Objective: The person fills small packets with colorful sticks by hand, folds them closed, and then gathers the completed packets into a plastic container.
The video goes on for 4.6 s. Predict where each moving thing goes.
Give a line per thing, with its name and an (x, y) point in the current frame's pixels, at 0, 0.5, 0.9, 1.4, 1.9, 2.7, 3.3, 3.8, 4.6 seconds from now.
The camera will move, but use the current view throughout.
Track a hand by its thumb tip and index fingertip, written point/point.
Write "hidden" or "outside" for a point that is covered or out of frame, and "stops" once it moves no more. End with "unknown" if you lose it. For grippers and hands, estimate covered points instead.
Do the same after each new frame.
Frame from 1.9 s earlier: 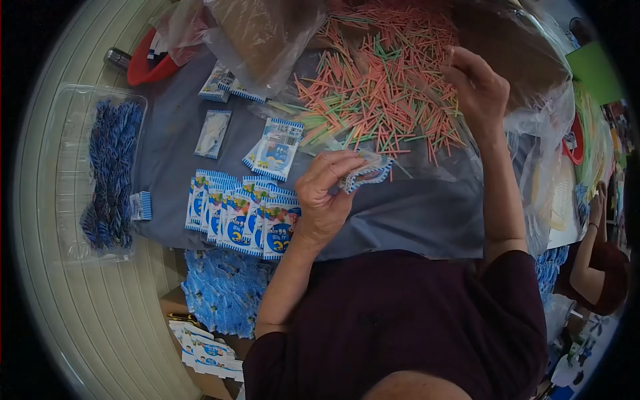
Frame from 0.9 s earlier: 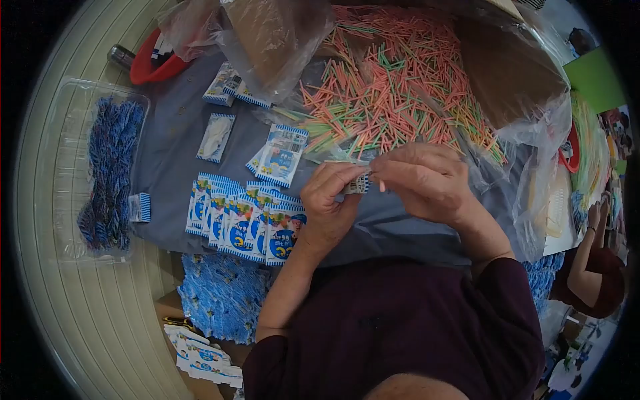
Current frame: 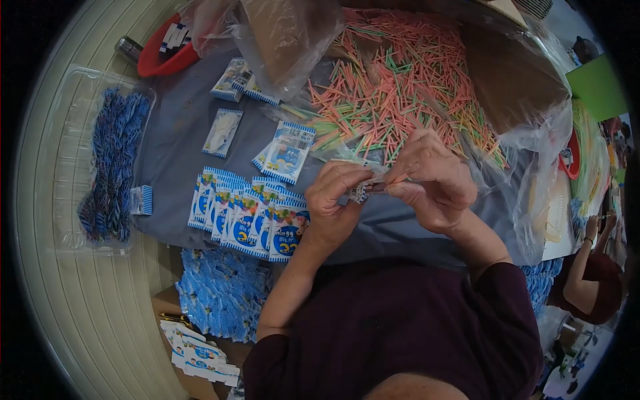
blue and white printed packet: (360, 190) (362, 190) (357, 192) (301, 221) stops
blue and white printed packet: (289, 151) (289, 151) (289, 151) (289, 151) (294, 140) (296, 141) (297, 139) (293, 146) (376, 136)
handful of colorful sticks: hidden hidden hidden hidden hidden (449, 42) (472, 61) (457, 58) (494, 72)
left hand: (365, 189)/(370, 173) (360, 192)/(369, 174) (356, 206)/(355, 188) (308, 231)/(286, 194) (307, 155)/(298, 144) (300, 150)/(299, 149) (299, 153)/(299, 151) (288, 150)/(285, 145) (370, 148)/(363, 146)
right hand: (393, 189)/(403, 173) (388, 194)/(391, 188) (366, 208)/(365, 195) (351, 231)/(335, 217) (452, 63)/(444, 48) (452, 53)/(450, 43) (452, 61)/(450, 67) (439, 60)/(439, 62) (479, 60)/(468, 62)

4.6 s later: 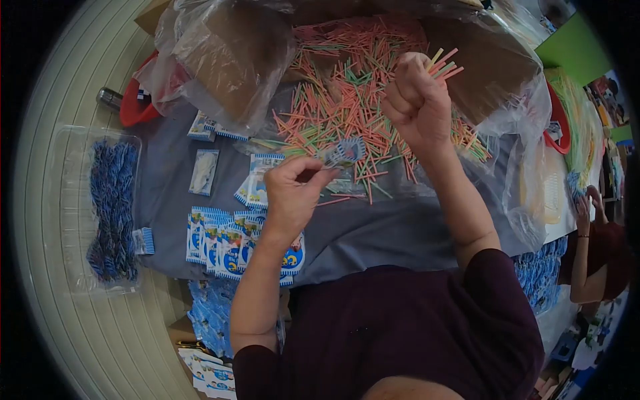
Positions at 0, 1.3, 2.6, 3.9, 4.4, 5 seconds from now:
blue and white printed packet: (338, 156) (363, 136) (336, 192) (278, 251) (275, 258) (278, 258)
bunch of filled blue packets: (238, 245) (238, 245) (238, 245) (232, 247) (242, 249) (245, 264)
handful of colorful sticks: (438, 68) (369, 120) hidden hidden hidden hidden
left hand: (330, 172)/(324, 170) (374, 142)/(368, 127) (320, 198)/(327, 180) (206, 227)/(201, 230) (237, 250)/(210, 221) (245, 279)/(216, 262)
right hand: (420, 59)/(407, 65) (362, 84)/(332, 87) (406, 129)/(405, 112) (282, 262)/(278, 242) (274, 258)/(269, 238) (276, 270)/(267, 211)

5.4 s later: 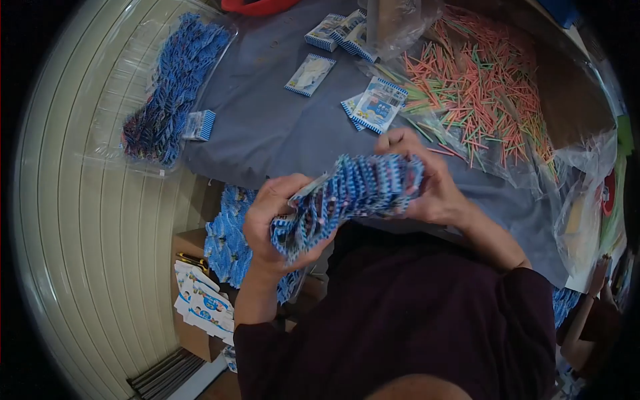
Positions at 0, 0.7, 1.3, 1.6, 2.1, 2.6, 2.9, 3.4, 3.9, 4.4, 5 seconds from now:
bunch of filled blue packets: (345, 195) (387, 156) (383, 165) (364, 145) (362, 140) (356, 150) (352, 156) (324, 143) (112, 79) (142, 84) (157, 71)
left hand: (340, 212)/(299, 191) (364, 187)/(347, 115) (374, 190)/(316, 115) (362, 184)/(315, 109) (362, 177)/(332, 117) (352, 189)/(320, 125) (357, 190)/(318, 119) (327, 166)/(321, 141) (116, 90)/(105, 76) (146, 92)/(129, 89) (154, 65)/(152, 63)
right hand: (387, 212)/(385, 168) (410, 184)/(402, 115) (397, 188)/(384, 128) (386, 180)/(381, 102) (387, 177)/(378, 95) (389, 184)/(378, 109) (395, 174)/(357, 110) (365, 160)/(332, 117) (129, 63)/(104, 67) (164, 63)/(127, 70) (259, 98)/(232, 102)

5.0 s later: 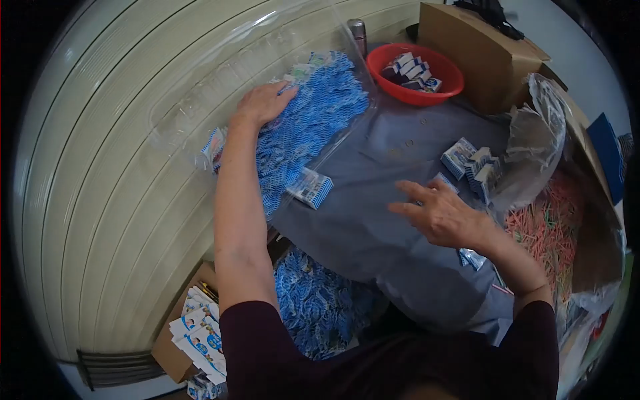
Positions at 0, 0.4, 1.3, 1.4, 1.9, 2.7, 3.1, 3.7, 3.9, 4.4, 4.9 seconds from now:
left hand: (295, 91)/(284, 83) (291, 90)/(273, 70) (527, 300)/(536, 281) (545, 314)/(555, 299) (548, 365)/(558, 357) (541, 376)/(548, 370) (535, 379)/(542, 374) (521, 395)/(525, 392) (521, 396)/(524, 394) (523, 396)/(524, 396) (515, 396)/(521, 393)
right hand: (420, 217)/(394, 206) (523, 299)/(523, 281) (530, 372)/(535, 371) (532, 372)/(532, 374) stops

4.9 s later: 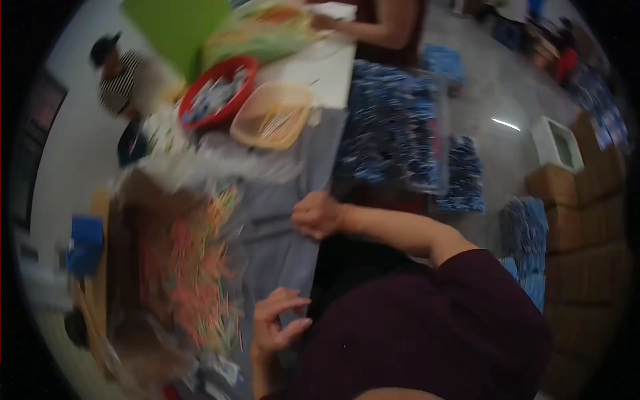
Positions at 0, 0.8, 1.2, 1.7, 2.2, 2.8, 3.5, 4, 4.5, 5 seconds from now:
blue and white printed packet: hidden (222, 365) (222, 365) (222, 365) (222, 365) (216, 364) (209, 366) (214, 366) (214, 366) (202, 331)
handful of colorful sticks: hidden hidden hidden hidden hidden hidden (142, 240) (146, 245) (149, 240) (153, 319)
left hand: (310, 320)/(307, 303) (298, 358)/(290, 358) (300, 375)/(296, 373) (217, 396)/(211, 397) (215, 393)/(209, 394) (230, 363)/(220, 363) (217, 372)/(213, 372) (225, 373)/(221, 373) (225, 375)/(221, 375) (214, 338)/(209, 338)
right hand: (302, 229)/(306, 224) (301, 216)/(300, 211) (308, 219)/(303, 217) (239, 300)/(234, 301) (179, 261)/(168, 271) (155, 254)/(146, 258) (140, 256)/(144, 251) (142, 258)/(145, 253) (144, 254)/(147, 252) (143, 323)/(162, 344)

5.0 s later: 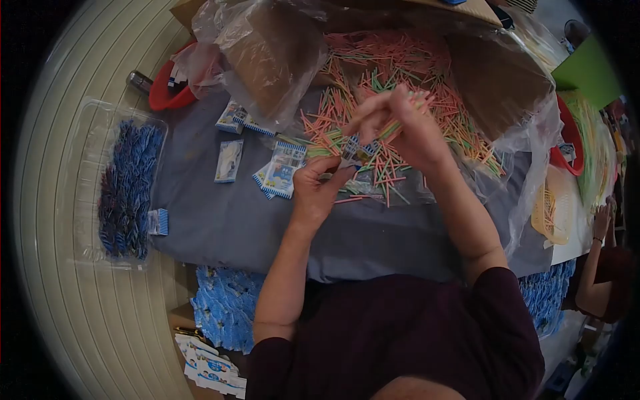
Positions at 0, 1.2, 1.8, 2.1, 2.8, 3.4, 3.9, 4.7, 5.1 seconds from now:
blue and white printed packet: (354, 155) (364, 133) (244, 222) (238, 228) stops
blue and white printed packet: (283, 168) (283, 168) (283, 168) (283, 168) (282, 155) (279, 168) (285, 163) (368, 135) (372, 124)
handful of colorful sticks: (412, 108) (366, 123) hidden hidden hidden hidden hidden hidden hidden
handful of colorful sticks: hidden hidden hidden hidden hidden (351, 93) (405, 85) (449, 77) (402, 96)
left hand: (349, 174)/(344, 164) (366, 161)/(364, 145) (246, 228)/(245, 218) (285, 190)/(274, 169) (289, 178)/(289, 173) (281, 180)/(280, 175) (281, 184)/(279, 178) (361, 157)/(352, 155) (373, 143)/(363, 138)
right hand: (397, 84)/(354, 114) (376, 95)/(346, 98) (401, 130)/(382, 101) (382, 125)/(356, 108) (338, 135)/(336, 123) (356, 106)/(352, 107) (389, 88)/(383, 88) (430, 62)/(405, 71) (375, 92)/(349, 100)

